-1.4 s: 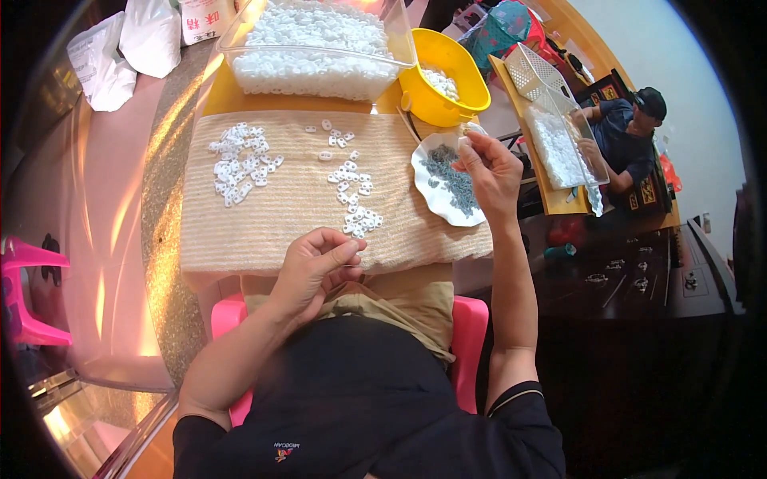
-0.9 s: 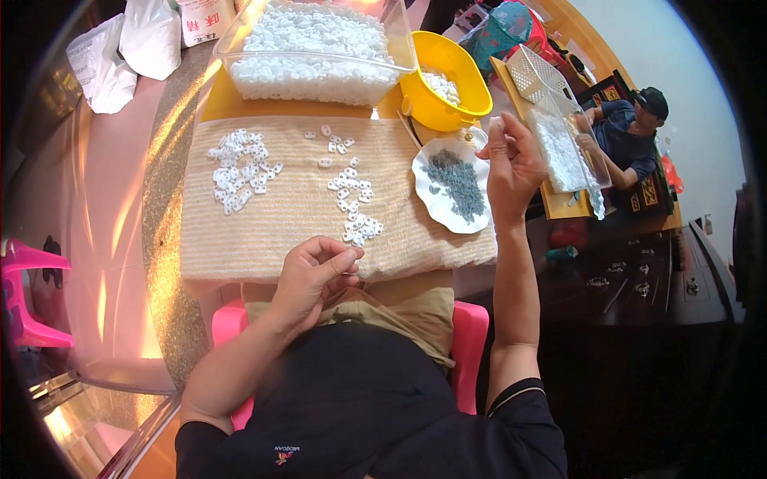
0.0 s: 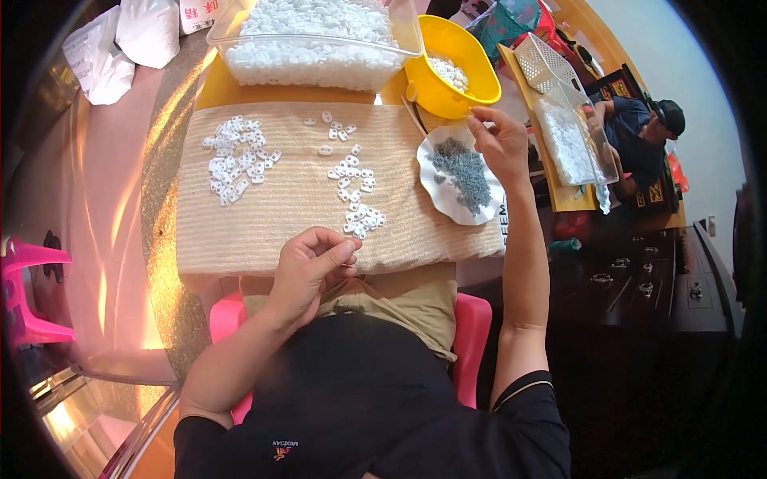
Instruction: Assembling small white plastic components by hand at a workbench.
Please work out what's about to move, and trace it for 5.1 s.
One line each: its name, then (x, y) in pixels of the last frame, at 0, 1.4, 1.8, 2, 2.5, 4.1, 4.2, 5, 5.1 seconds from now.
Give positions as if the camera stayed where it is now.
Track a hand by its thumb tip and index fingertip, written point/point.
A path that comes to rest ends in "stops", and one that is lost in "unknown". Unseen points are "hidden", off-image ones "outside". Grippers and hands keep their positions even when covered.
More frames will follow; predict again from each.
left hand: (348, 244)/(346, 245) (352, 244)/(351, 245) (353, 243)/(351, 244) (354, 243)/(351, 244) (352, 244)/(349, 243) (354, 244)/(353, 242) (354, 244)/(353, 242) (335, 229)/(338, 222) (320, 218)/(329, 210)
right hand: (473, 119)/(475, 111) (449, 181)/(446, 173) (452, 181)/(451, 176) (455, 181)/(453, 176) (401, 158)/(401, 151) (326, 131)/(325, 123) (325, 128)/(325, 120) (333, 142)/(336, 139) (335, 179)/(336, 174)

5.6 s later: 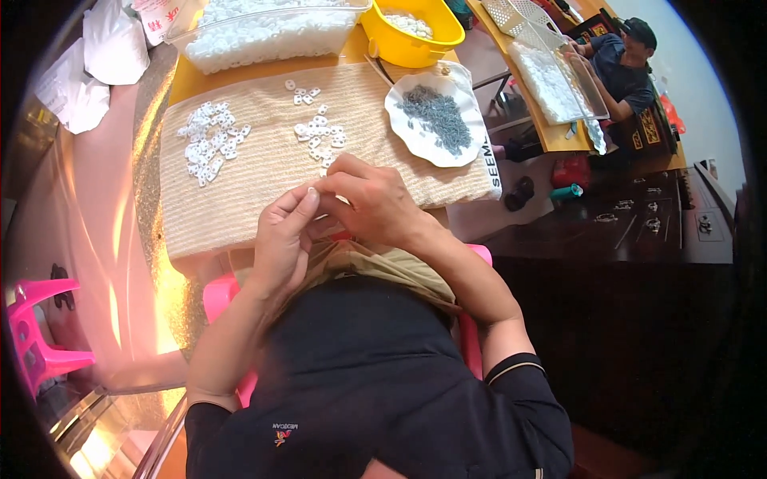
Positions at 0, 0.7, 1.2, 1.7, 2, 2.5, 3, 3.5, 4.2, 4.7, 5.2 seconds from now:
small grey metal spring: hidden hidden hidden (414, 123) (355, 171) (341, 195) (347, 202) (350, 196) (344, 199) stops
left hand: (309, 189)/(327, 183) (323, 198)/(332, 193) unknown
right hand: (326, 197)/(326, 187) (432, 123)/(427, 114) (430, 120)/(428, 117) (417, 129)/(422, 117) (363, 176)/(367, 157) (349, 198)/(343, 185) (355, 205)/(347, 203) (358, 197)/(353, 194) (351, 199)/(347, 200) stops

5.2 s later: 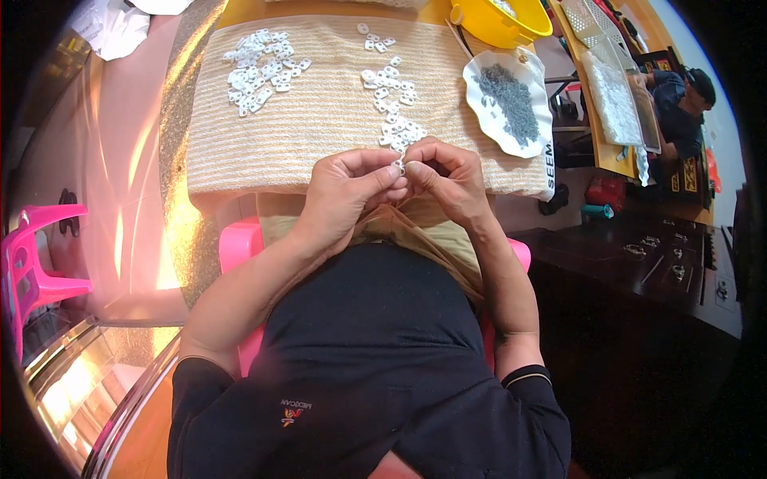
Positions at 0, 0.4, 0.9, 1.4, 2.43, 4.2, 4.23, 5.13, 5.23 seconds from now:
white plastic shell: (399, 166) (399, 169) (400, 164) (400, 166) (386, 148) stops
left hand: (393, 169)/(399, 159) (397, 171)/(400, 165) (396, 169)/(400, 161) (399, 172)/(403, 163) (380, 152)/(383, 141) stops
right hand: (410, 165)/(407, 167) (407, 171)/(405, 174) (409, 164)/(404, 166) (408, 166)/(406, 172) (375, 77)/(382, 72) (438, 129)/(435, 116) stops

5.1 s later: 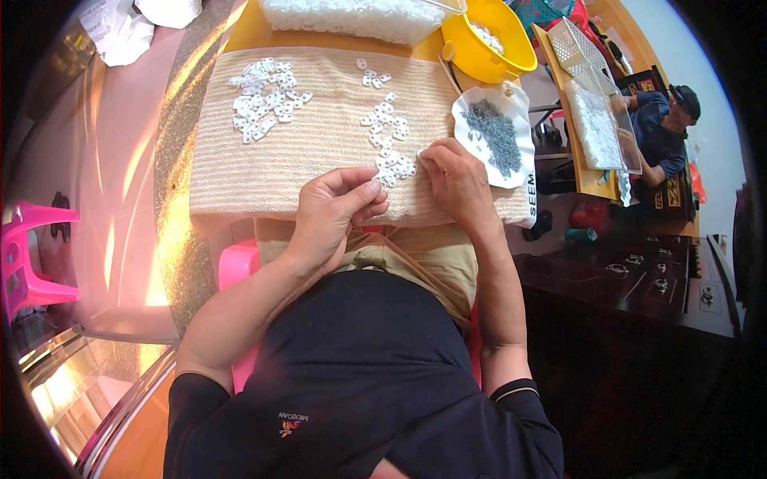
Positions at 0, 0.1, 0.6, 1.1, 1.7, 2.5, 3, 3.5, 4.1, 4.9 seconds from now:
white plastic shell: (376, 180) (376, 179) (377, 180) (381, 185) (384, 188) (385, 190) (386, 189) (387, 189) (391, 193) (398, 194)
white plastic cover with holes: (419, 157) (419, 158) (421, 161) (411, 174) (400, 180) (399, 182) (395, 185) (394, 188) (397, 192) (400, 193)
left hand: (373, 185)/(375, 175) (374, 185)/(375, 175) (375, 186)/(377, 177) (375, 189)/(379, 180) (378, 191)/(382, 181) (380, 191)/(382, 184) (381, 192)/(385, 184) (383, 193)/(385, 186) (385, 195)/(388, 189) (387, 195)/(383, 192)
right hand: (430, 163)/(429, 156) (430, 161)/(429, 153) (426, 167)/(420, 154) (412, 184)/(407, 164) (403, 190)/(396, 167) (405, 193)/(395, 172) (400, 195)/(392, 174) (399, 197)/(389, 177) (402, 200)/(390, 180) (409, 203)/(393, 183)

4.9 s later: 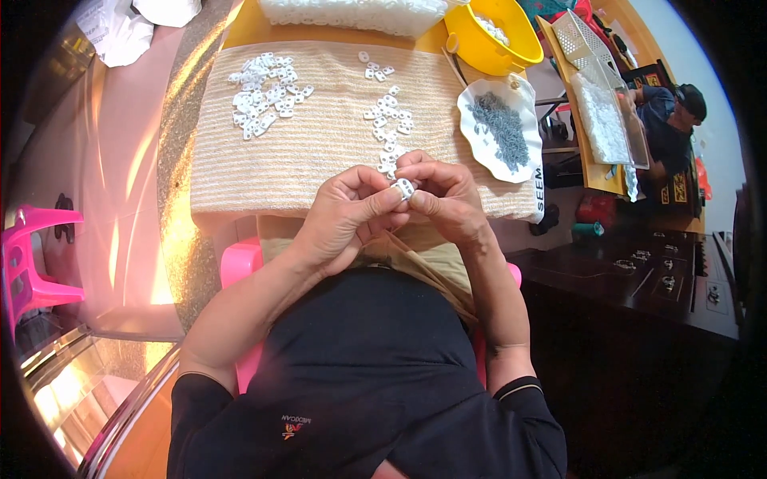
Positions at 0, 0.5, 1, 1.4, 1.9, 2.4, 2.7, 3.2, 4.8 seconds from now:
right hand: (415, 198)/(398, 178) (403, 207)/(392, 183) (414, 191)/(411, 177) (541, 45)/(546, 34) (458, 101)/(456, 91) (423, 131)/(419, 123) (414, 133)/(412, 129) (423, 129)/(422, 123) (496, 136)/(495, 125)

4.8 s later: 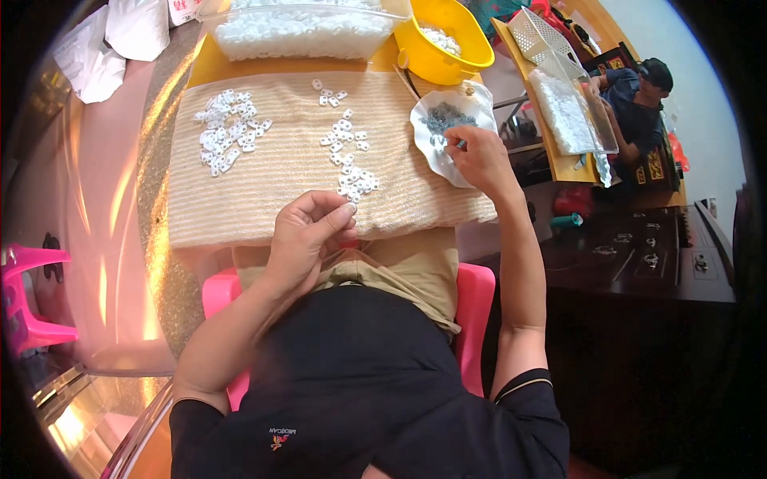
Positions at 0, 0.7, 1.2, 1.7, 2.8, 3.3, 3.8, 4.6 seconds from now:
small grey metal spring: hidden hidden (440, 141) (368, 201) (361, 206) (361, 207) (362, 208) hidden
right hand: (453, 145)/(451, 134) (447, 137)/(442, 130) (449, 151)/(444, 143) (374, 206)/(372, 197) (367, 207)/(363, 201) (367, 210)/(363, 204) (367, 210)/(363, 207) (364, 211)/(359, 212)

